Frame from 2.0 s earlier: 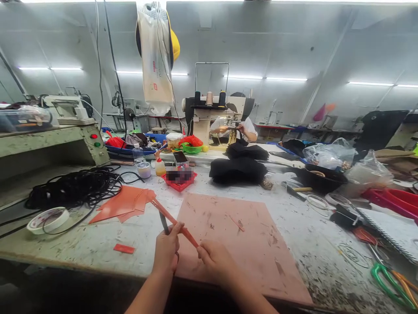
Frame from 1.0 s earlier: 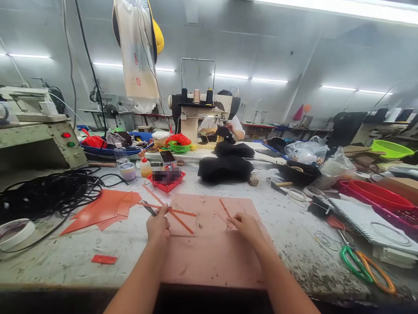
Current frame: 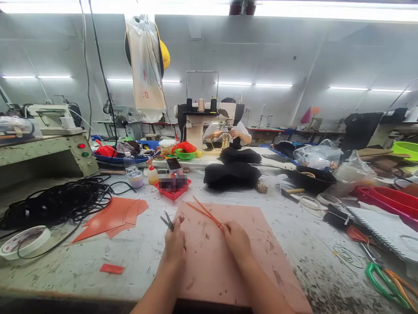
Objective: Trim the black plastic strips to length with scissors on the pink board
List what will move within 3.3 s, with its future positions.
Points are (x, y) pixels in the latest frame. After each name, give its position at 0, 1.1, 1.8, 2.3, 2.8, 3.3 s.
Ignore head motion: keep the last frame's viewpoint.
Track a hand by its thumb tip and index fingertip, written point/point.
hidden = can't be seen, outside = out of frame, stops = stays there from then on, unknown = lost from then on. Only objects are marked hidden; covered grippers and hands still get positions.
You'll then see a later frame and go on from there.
black plastic strips: (168, 222) (193, 281) outside (187, 282) (199, 294) (191, 290)
medium orange template strip: (208, 212) (213, 221) stops
long orange template strip: (203, 214) (204, 240) stops
left hand: (180, 217)/(183, 218) (196, 305)/(205, 302) outside (185, 291)/(190, 299) (197, 303)/(204, 305) (193, 296)/(197, 302)
right hand: (225, 225)/(220, 230) (191, 286)/(187, 287) (205, 293)/(206, 295) outside (204, 286)/(214, 296) (203, 286)/(215, 285)

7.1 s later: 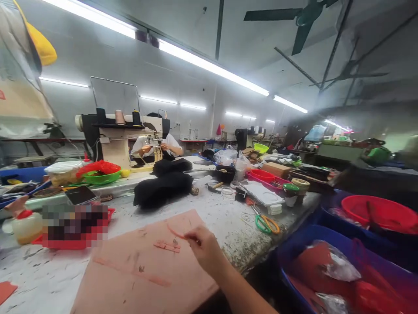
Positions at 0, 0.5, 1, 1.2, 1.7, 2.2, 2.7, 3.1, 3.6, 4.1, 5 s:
medium orange template strip: (176, 233) (184, 243) (193, 256) (198, 263) (239, 267) (251, 276) (271, 286) (286, 295) (284, 302) (287, 299) (241, 268)
green and orange scissors: (263, 221) (263, 221) (262, 219) (266, 219) (255, 255) (271, 261) outside outside outside (306, 293) (274, 223)

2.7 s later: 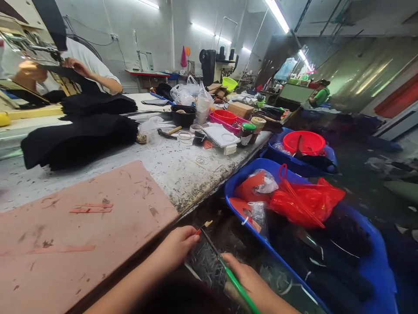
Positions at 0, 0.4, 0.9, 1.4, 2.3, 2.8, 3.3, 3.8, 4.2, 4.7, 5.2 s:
black plastic strips: hidden hidden hidden hidden hidden hidden (92, 296) (105, 283) (125, 253) (130, 249) (131, 252)
medium orange template strip: (199, 232) (209, 236) (208, 239) (210, 240) (172, 226) (149, 214) (159, 204) (163, 199) (155, 199) (160, 194) (163, 193)
green and orange scissors: (224, 265) (231, 266) (232, 266) (227, 230) (210, 174) (183, 161) (184, 156) (187, 157) (185, 221) (168, 265) (167, 266)
left hand: (203, 236)/(196, 245) (216, 241)/(208, 249) (213, 243)/(208, 250) (211, 243)/(206, 255) (136, 274)/(150, 273) (98, 280)/(99, 287) (117, 267)/(114, 267) (129, 253)/(127, 253) (141, 232)/(138, 232) (146, 225)/(144, 226) (146, 230)/(144, 230)
right hand: (221, 286)/(214, 265) (228, 279)/(220, 265) (228, 275)/(221, 271) (215, 248)/(215, 221) (196, 190)/(200, 171) (171, 174)/(174, 157) (175, 168)/(179, 154) (175, 166)/(182, 154) (178, 223)/(181, 214) (161, 284)/(165, 271) (159, 283)/(163, 272)

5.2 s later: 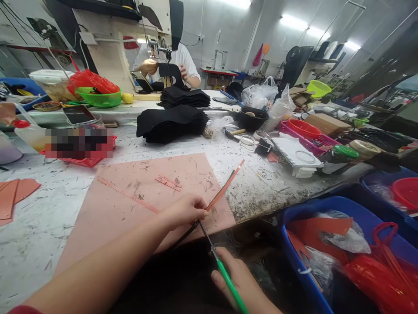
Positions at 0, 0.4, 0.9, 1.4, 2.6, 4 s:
black plastic strips: (192, 229) (191, 229) (191, 225) (186, 225) (177, 228) (103, 275)
medium orange template strip: (225, 187) (225, 188) (219, 204) stops
green and orange scissors: (217, 259) (216, 257) (213, 259) (204, 266) (194, 266) hidden
left hand: (207, 216)/(205, 214) (207, 215)/(205, 214) (199, 211)/(194, 218) (183, 236)/(178, 246) (175, 240)/(170, 249) (97, 283)/(106, 294)
right hand: (210, 272)/(209, 261) (209, 271)/(207, 259) (206, 271)/(202, 261) (196, 278)/(195, 271) (184, 287)/(185, 269) unknown

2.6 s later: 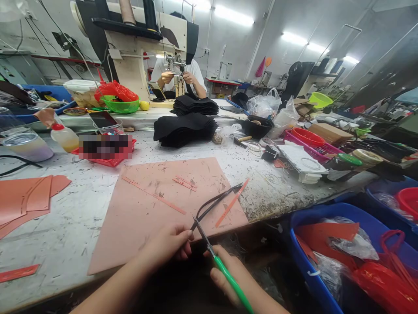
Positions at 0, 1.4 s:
black plastic strips: (197, 222) (137, 257)
left hand: (197, 231)/(191, 241) (135, 263)/(138, 275)

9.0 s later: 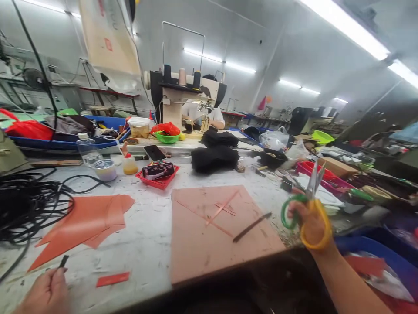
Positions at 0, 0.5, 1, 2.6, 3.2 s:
black plastic strips: hidden hidden (227, 264) (225, 272) (153, 265)
medium orange template strip: (221, 208) (221, 208) (221, 208) (221, 208) (277, 192)
long orange template strip: (204, 218) (204, 218) (204, 218) (204, 218) (161, 225)
yellow and green scissors: (309, 206) (301, 235) (248, 232) (199, 230) (334, 151)
right hand: (293, 200)/(287, 192) (294, 236)/(288, 225) (252, 238)/(244, 219) (206, 230)/(196, 228) (302, 163)/(321, 140)

